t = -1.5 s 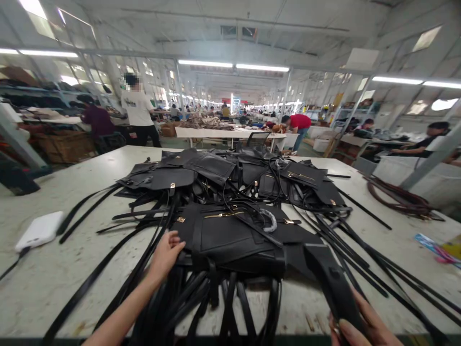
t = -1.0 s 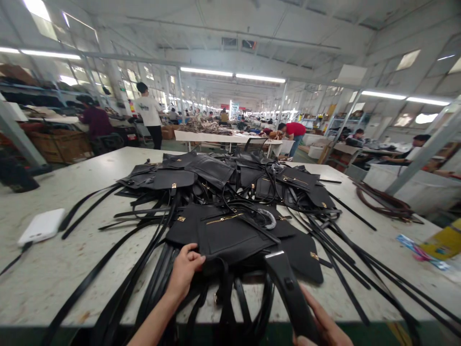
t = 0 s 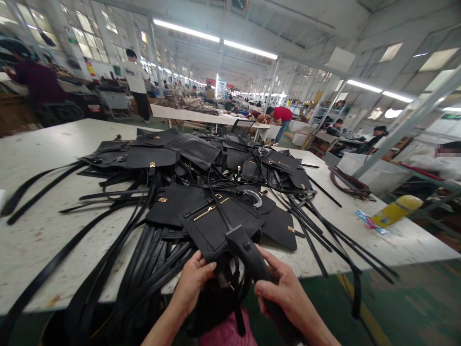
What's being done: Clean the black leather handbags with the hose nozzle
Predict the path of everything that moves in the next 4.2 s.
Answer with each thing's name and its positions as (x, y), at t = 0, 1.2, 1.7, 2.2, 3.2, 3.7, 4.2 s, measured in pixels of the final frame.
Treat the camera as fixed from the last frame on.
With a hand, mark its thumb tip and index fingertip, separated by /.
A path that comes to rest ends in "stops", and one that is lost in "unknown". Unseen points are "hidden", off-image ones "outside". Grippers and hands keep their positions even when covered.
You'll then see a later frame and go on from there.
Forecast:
black hose nozzle: (252, 261) (241, 256) (229, 261) (229, 243) (194, 250) (222, 238) (287, 228)
black leather handbag with gold zipper: (216, 226) (215, 226) (219, 224) (222, 229) (222, 231) (225, 228) (221, 234)
left hand: (217, 263)/(215, 248) (217, 267)/(220, 256) (215, 263)/(217, 258) (189, 235)/(188, 233) (187, 248)/(191, 237) (191, 241)/(190, 243) (182, 232)/(187, 228)
right hand: (256, 286)/(252, 246) (243, 276)/(241, 242) (229, 291)/(230, 248) (234, 266)/(232, 232) (196, 267)/(193, 236) (225, 263)/(227, 230) (284, 229)/(280, 219)

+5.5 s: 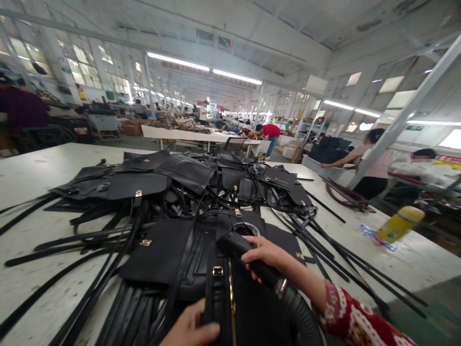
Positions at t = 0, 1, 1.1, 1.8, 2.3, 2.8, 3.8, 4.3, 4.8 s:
black hose nozzle: (245, 252) (243, 265) (243, 266) (238, 271) (282, 288) (330, 305) (262, 283) (235, 261) (233, 229)
black leather handbag with gold zipper: hidden (245, 320) (245, 321) (246, 324) (252, 329) (231, 303) (199, 263) (187, 268) (188, 264)
right hand: (246, 261)/(235, 243) (244, 281)/(233, 252) (244, 283)/(235, 252) (236, 285)/(230, 251) (283, 309)/(280, 270) (338, 336)/(328, 294) (268, 297)/(252, 271) (230, 266)/(226, 247) (228, 234)/(230, 233)

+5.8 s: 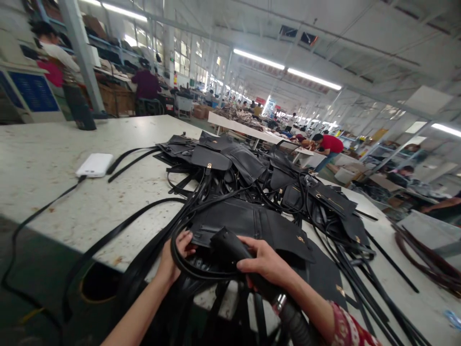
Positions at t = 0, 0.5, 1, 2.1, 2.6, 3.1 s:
black hose nozzle: (238, 254) (237, 265) (250, 277) hidden hidden (262, 299)
black leather handbag with gold zipper: (241, 235) (239, 239) (247, 245) hidden hidden (254, 282)
left hand: (196, 235)/(195, 233) (205, 255)/(205, 250) (221, 265)/(220, 256) unknown
right hand: (240, 269)/(231, 239) (241, 291)/(232, 256) (251, 298)/(243, 258) unknown

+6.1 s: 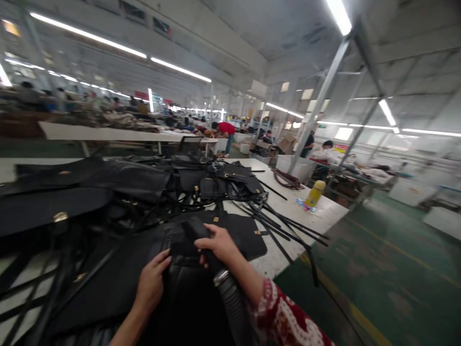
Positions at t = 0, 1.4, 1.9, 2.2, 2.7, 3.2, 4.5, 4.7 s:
black hose nozzle: (203, 240) (200, 272) (189, 265) (205, 235) (273, 279) (275, 261) (287, 258) (280, 267)
black leather handbag with gold zipper: (194, 293) (194, 319) (198, 318) (198, 312) (197, 305) (196, 306) (130, 202) (120, 185)
left hand: (171, 255)/(171, 251) (168, 260)/(171, 254) (148, 257)/(170, 252) (163, 256)/(171, 250) (177, 254)/(173, 252) (180, 253)/(174, 254) unknown
right hand: (192, 245)/(199, 226) (200, 285)/(197, 259) (182, 273)/(179, 254) (198, 241)/(198, 223) (280, 294)/(266, 267) (276, 265)/(265, 254) (298, 279)/(289, 254) (289, 286)/(282, 259)

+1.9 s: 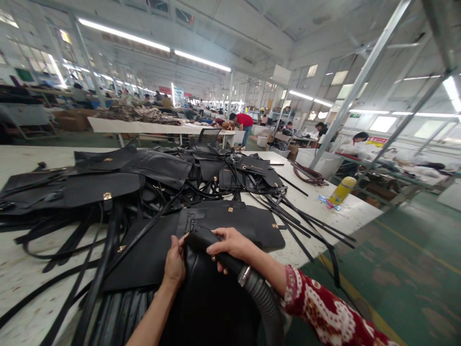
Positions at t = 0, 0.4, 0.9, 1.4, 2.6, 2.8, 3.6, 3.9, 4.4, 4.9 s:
black hose nozzle: (212, 246) (227, 220) (294, 271) (296, 254) (310, 253) (302, 260) (286, 275) (267, 262) (257, 228) (275, 253)
black leather handbag with gold zipper: (216, 293) (216, 288) (214, 282) (213, 283) (158, 186) (149, 171) (133, 177) stops
black leather handbag: hidden hidden hidden hidden (221, 236) (221, 236) (219, 239) (219, 239) (218, 244) (216, 259)
left hand: (176, 234)/(194, 232) (189, 235)/(195, 231) (200, 235)/(197, 233) (203, 235)/(198, 235) unknown
right hand: (207, 252)/(203, 236) (221, 225)/(220, 209) (301, 286)/(287, 259) (298, 258)/(286, 246) (323, 275)/(312, 249) (313, 281)/(303, 253) (296, 294)/(280, 260) (270, 273)/(257, 254) (253, 220)/(251, 222) (276, 254)/(269, 246)

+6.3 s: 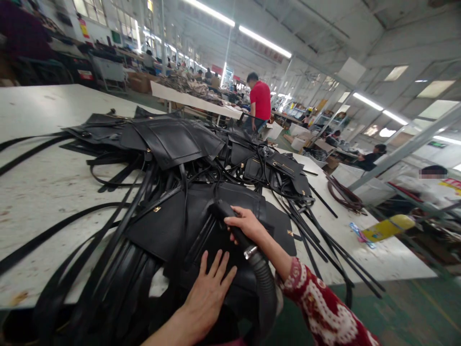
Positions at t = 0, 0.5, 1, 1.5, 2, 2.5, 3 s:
black hose nozzle: (229, 218) (227, 238) (224, 219) (212, 307) (207, 254) (209, 207) (246, 243)
black leather handbag: (220, 255) (218, 254) (209, 253) (215, 267) (216, 266) (212, 256) (210, 260)
left hand: (211, 294)/(236, 269) (214, 300)/(239, 275) (181, 295)/(194, 265) (145, 291)/(149, 270) (163, 288)/(161, 290) (170, 288)/(162, 295) (199, 211)/(199, 202)
right hand: (226, 221)/(223, 211) (225, 244)/(223, 231) (218, 221)/(221, 207) (217, 341)/(205, 282) (199, 276)/(206, 237) (204, 210)/(207, 198) (244, 258)/(247, 228)

